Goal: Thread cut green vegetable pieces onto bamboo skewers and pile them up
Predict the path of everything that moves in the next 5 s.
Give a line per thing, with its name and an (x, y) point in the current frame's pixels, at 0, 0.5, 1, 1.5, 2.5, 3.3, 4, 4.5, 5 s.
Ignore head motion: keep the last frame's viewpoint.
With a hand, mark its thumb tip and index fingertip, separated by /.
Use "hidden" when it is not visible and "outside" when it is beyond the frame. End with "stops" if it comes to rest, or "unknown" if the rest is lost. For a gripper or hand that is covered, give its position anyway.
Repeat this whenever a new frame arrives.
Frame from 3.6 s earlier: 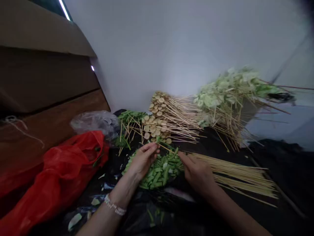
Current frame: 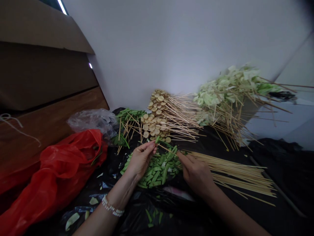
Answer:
bamboo skewer: (173, 152) (173, 156) (184, 147) (182, 148) (175, 153) (175, 152) (175, 156) (180, 150) (182, 146)
cut green vegetable piece: (173, 151) (172, 153) (181, 145) (180, 145) (173, 152) (174, 150) (172, 154) (177, 148) (180, 144)
cut green vegetable piece: (157, 140) (163, 147) (178, 142) (177, 143) (170, 150) (170, 148) (169, 152) (174, 146) (177, 143)
cut green vegetable piece: hidden hidden hidden hidden (161, 144) (156, 140) (160, 145) (171, 145) (174, 142)
left hand: (157, 145)/(156, 142) (164, 151)/(163, 149) (176, 173)/(178, 172) (169, 160)/(173, 154) (161, 147)/(165, 143) (158, 146)/(158, 142) (162, 152)/(161, 149) (164, 148)/(164, 144) (173, 190)/(178, 186)
right hand: (185, 162)/(175, 153) (183, 163)/(173, 155) (191, 153)/(185, 145) (190, 155)/(183, 146) (186, 160)/(176, 152) (186, 160)/(177, 152) (186, 164)/(175, 155) (189, 158)/(181, 149) (191, 154)/(184, 146)

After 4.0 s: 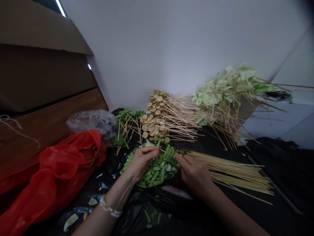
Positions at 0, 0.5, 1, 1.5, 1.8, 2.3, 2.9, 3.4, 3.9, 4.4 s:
bamboo skewer: (173, 156) (179, 150) (181, 145) (198, 143) (206, 134) (177, 120) (181, 134) (180, 139) (174, 143) (173, 146)
cut green vegetable piece: (171, 154) (176, 148) (179, 144) (196, 142) (204, 131) (174, 116) hidden hidden hidden hidden
cut green vegetable piece: (168, 152) (173, 146) (176, 142) (193, 140) (200, 129) (170, 115) hidden hidden hidden hidden
cut green vegetable piece: (158, 145) (170, 144) (173, 142) (189, 139) (197, 128) (166, 112) hidden hidden hidden hidden
black plastic bag: (164, 203) (164, 203) (167, 206) (175, 192) (188, 200) (173, 185) (174, 188) (170, 188) (164, 193) (164, 193)
left hand: (160, 151)/(160, 149) (162, 148)/(163, 144) (172, 190)/(177, 185) (174, 168)/(179, 161) (197, 178)/(201, 165) outside/(202, 213) (178, 161)/(175, 161) (173, 157)/(175, 156) (164, 145)/(162, 144) (170, 152)/(169, 150)
right hand: (184, 163)/(174, 154) (187, 158)/(179, 149) (190, 153)/(182, 146) (202, 147)/(196, 144) (212, 139)/(204, 136) (178, 124)/(173, 127) (185, 140)/(181, 135) (183, 145)/(180, 140) (178, 148)/(175, 142) (176, 149)/(173, 146)

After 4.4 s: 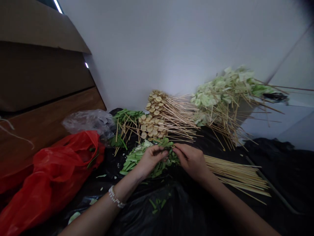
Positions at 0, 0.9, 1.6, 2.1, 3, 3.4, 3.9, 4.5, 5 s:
bamboo skewer: (173, 147) (172, 147) (173, 147) (173, 148) (172, 149) (178, 142) (178, 143) (174, 147) (173, 148)
cut green vegetable piece: (164, 150) (154, 139) (153, 138) (155, 139) (160, 143) (168, 137) (168, 137) hidden hidden
left hand: (169, 153)/(169, 151) (156, 140)/(156, 138) (154, 140)/(155, 137) (155, 141)/(153, 139) (160, 145)/(159, 144) (165, 148)/(161, 151) (165, 160)/(163, 161) (155, 139)/(155, 139) (156, 140)/(156, 140)
right hand: (175, 151)/(172, 147) (177, 150)/(172, 148) (177, 150)/(172, 149) (177, 151)/(172, 151) (178, 153)/(172, 151) (182, 146)/(177, 144) (182, 146)/(177, 143) (177, 150)/(172, 150) (177, 151)/(172, 152)

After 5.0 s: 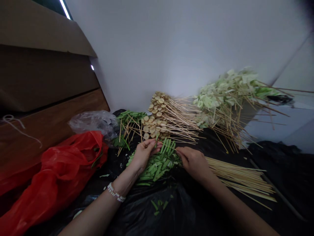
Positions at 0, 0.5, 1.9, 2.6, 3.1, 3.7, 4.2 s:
bamboo skewer: (175, 149) (175, 150) (179, 145) (180, 144) (180, 144) (175, 149) (174, 150)
cut green vegetable piece: (156, 141) (158, 142) (166, 139) (167, 137) (168, 137) hidden hidden
cut green vegetable piece: hidden hidden hidden hidden (163, 149) (155, 141) (155, 141)
left hand: (158, 141)/(158, 141) (159, 143)/(157, 142) (166, 162)/(168, 162) (173, 172)/(172, 167) (163, 151)/(164, 148) (156, 141)/(155, 138) (157, 141)/(158, 139)
right hand: (179, 153)/(174, 153) (178, 153)/(174, 153) (183, 148)/(177, 147) (183, 148)/(178, 146) (183, 147)/(178, 145) (178, 153)/(173, 153) (178, 153)/(172, 153)

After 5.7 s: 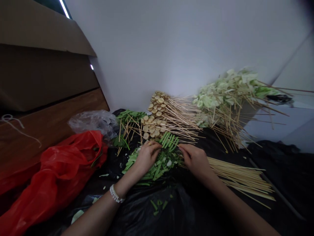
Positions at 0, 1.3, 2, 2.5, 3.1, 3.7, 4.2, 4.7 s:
cut green vegetable piece: hidden hidden hidden hidden (159, 143) (156, 138) (154, 136) (157, 141)
left hand: (162, 150)/(165, 149) (153, 151)/(160, 152) (160, 144)/(157, 143) (159, 141)/(159, 133) (161, 146)/(162, 145) (157, 141)/(158, 140) (156, 140)/(155, 138) (156, 142)/(155, 140)
right hand: (181, 149)/(177, 148) (182, 148)/(178, 147) (182, 148)/(177, 148) (182, 148)/(177, 148) (181, 148)/(177, 148) (181, 149)/(177, 148) (179, 151)/(173, 151) (178, 153)/(173, 153)

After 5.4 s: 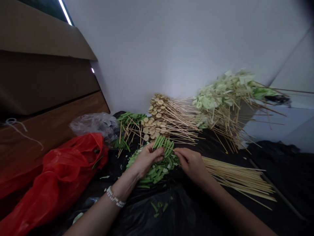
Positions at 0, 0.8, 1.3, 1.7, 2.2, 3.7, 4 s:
bamboo skewer: (173, 150) (150, 137) (144, 125) (125, 118) (121, 126) (125, 128) (125, 128)
left hand: (164, 148)/(164, 147) (163, 147)/(167, 148) (152, 138)/(154, 131) (126, 127)/(126, 122) (121, 131)/(120, 129) (156, 152)/(155, 156) (152, 173)/(153, 170)
right hand: (177, 154)/(171, 154) (172, 158)/(170, 165) (169, 160)/(167, 168) (175, 154)/(172, 161) (175, 153)/(177, 161) (187, 160)/(190, 162) (186, 154)/(186, 157)

